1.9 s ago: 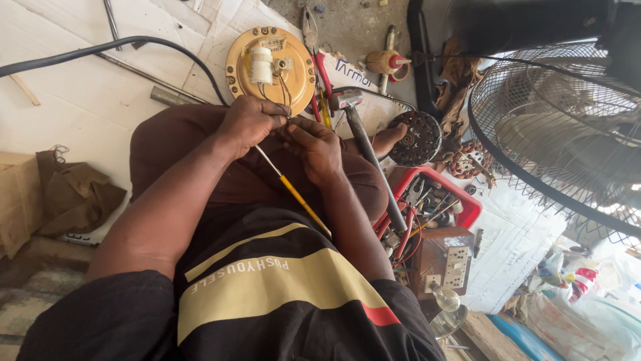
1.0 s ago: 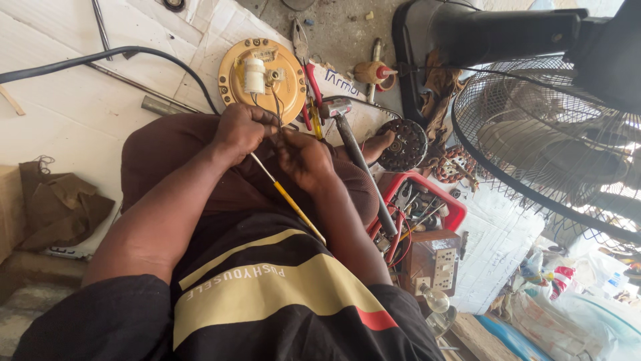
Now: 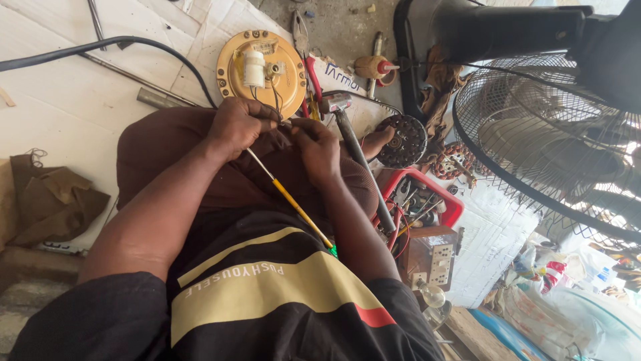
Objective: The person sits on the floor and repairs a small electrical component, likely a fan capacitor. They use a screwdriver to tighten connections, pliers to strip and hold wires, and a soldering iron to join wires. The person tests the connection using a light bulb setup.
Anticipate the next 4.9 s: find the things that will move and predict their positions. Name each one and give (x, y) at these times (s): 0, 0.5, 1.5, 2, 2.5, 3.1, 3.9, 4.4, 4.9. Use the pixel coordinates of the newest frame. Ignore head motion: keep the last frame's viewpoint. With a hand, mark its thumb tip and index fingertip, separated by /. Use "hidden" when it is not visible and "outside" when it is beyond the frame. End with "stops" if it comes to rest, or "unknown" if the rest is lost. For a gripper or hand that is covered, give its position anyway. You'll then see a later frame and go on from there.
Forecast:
gold fan motor with white capacitor: (261, 74) (270, 77) (277, 98) (257, 76) (258, 72) (263, 55) stops
red test wires with orange plug: (402, 241) (402, 241) (402, 241) (402, 241) (402, 241) (402, 241) (346, 273) (324, 271) (362, 272)
left hand: (276, 125)/(280, 119) (281, 125)/(288, 121) (278, 141)/(287, 136) (269, 132)/(274, 122) (227, 76)/(233, 78) (233, 95)/(233, 93) (228, 90)/(218, 80) (217, 110)/(222, 109) (229, 108)/(231, 97)
right hand: (296, 129)/(294, 122) (296, 134)/(299, 125) (292, 143)/(284, 139) (298, 118)/(294, 114) (291, 112)/(285, 106) (321, 153)/(316, 142) (375, 321)/(377, 309) (345, 309)/(342, 310) (385, 322)/(388, 319)

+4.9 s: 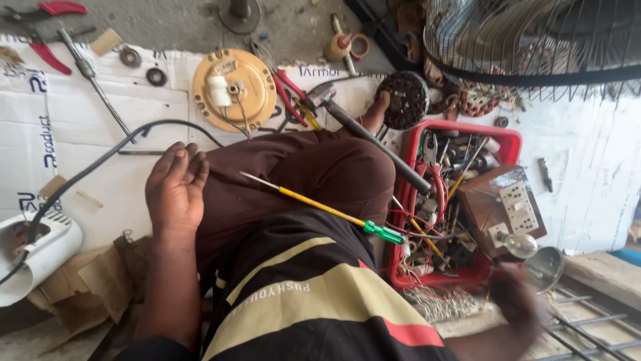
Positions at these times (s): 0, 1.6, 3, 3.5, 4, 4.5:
red test wires with orange plug: (431, 239) (425, 262) (295, 173) (276, 135) (315, 246) (350, 258)
left hand: (180, 152)/(182, 144) (381, 296)/(390, 287) (65, 77)/(64, 86) (6, 43)/outside (220, 145)/(228, 144) (193, 202)/(195, 208)
right hand: (484, 280)/(487, 276) (567, 230)/(571, 236) (459, 238)/(458, 225) (533, 226)/(530, 215) (588, 304)/(579, 293) (579, 253)/(579, 259)

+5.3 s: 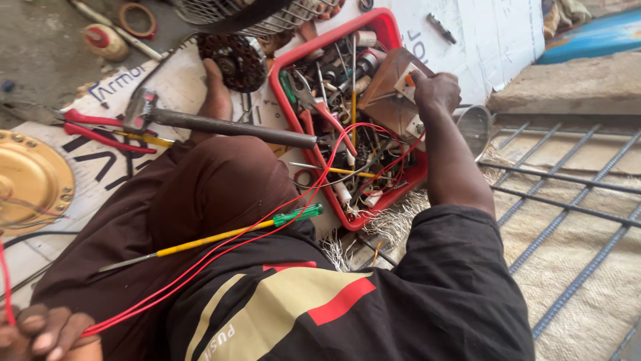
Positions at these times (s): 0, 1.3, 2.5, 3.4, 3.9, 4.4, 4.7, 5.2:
red test wires with orange plug: (250, 231) (207, 241) (213, 234) (217, 234) stops
left hand: (5, 334)/(17, 333) (35, 306)/(36, 307) (49, 268)/(52, 270) (53, 268)/(54, 269) stops
right hand: (412, 74)/(437, 82) (128, 135)/(124, 131) (119, 171)/(123, 167) (136, 162)/(140, 160) (134, 165)/(139, 162) (132, 166)/(137, 163) stops

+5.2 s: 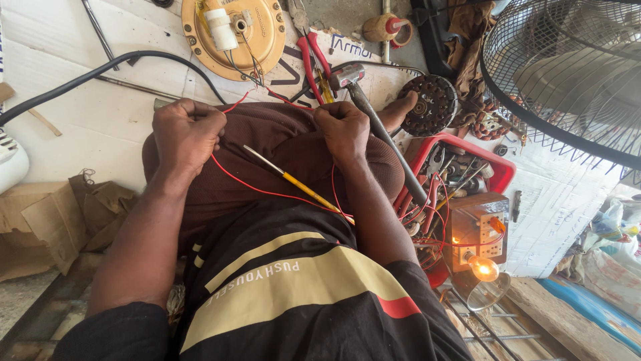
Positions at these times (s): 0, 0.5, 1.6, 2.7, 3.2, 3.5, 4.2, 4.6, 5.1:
red test wires with orange plug: (290, 198) (315, 214) (305, 212) (327, 209) stops
hammer: (382, 130) (382, 130) (382, 130) (402, 176) (469, 252) (454, 253) (411, 252) stops
large pliers with orange-red handles: (432, 186) (432, 186) (432, 186) (432, 186) (432, 186) (432, 186) (413, 203) (504, 241) (439, 242)
left hand: (220, 115)/(220, 116) (240, 123)/(236, 122) (175, 138)/(172, 136) (222, 104)/(217, 95) (235, 91)/(236, 92) (231, 89)/(232, 92) (203, 49)/(202, 50) (205, 46)/(207, 38) (233, 51)/(200, 25)
right hand: (322, 110)/(322, 110) (443, 208)/(442, 197) (537, 297)/(546, 307) (409, 219)/(415, 222) (446, 287)/(439, 295) (428, 281)/(423, 295) (425, 175)/(433, 177) (510, 258)/(513, 252) (441, 252)/(436, 230)

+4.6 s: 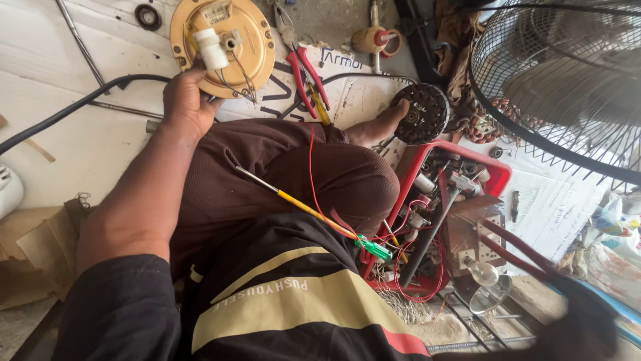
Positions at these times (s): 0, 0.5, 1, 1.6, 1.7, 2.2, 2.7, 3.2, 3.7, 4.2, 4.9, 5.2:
gold fan motor with white capacitor: (222, 45) (227, 43) (221, 67) (244, 109) (246, 110) (249, 113) (251, 125) (256, 125) (258, 128) (252, 91) (254, 78) (255, 83)
large pliers with orange-red handles: (513, 246) (445, 249) (409, 196) (389, 147) (389, 145) (364, 138) (400, 145) (343, 121) (336, 118) (337, 132) (338, 145) (352, 124)
left hand: (204, 67)/(205, 59) (231, 72)/(198, 48) (220, 84)/(200, 74) (243, 110)/(233, 111) (244, 110)/(234, 114) (236, 118)/(213, 127) (269, 113)/(282, 86) (274, 109)/(285, 91) (278, 109)/(289, 94) (278, 118)/(283, 114) stops
right hand: (519, 262)/(522, 255) (449, 259)/(443, 237) (400, 252)/(400, 214) (380, 212)/(383, 199) (385, 200)/(390, 180) (388, 181)/(389, 162) (387, 179)/(385, 169) (378, 154)/(359, 136) (372, 144)/(355, 129) (386, 153)/(362, 133) (404, 187)/(379, 181) (388, 156)/(373, 136)

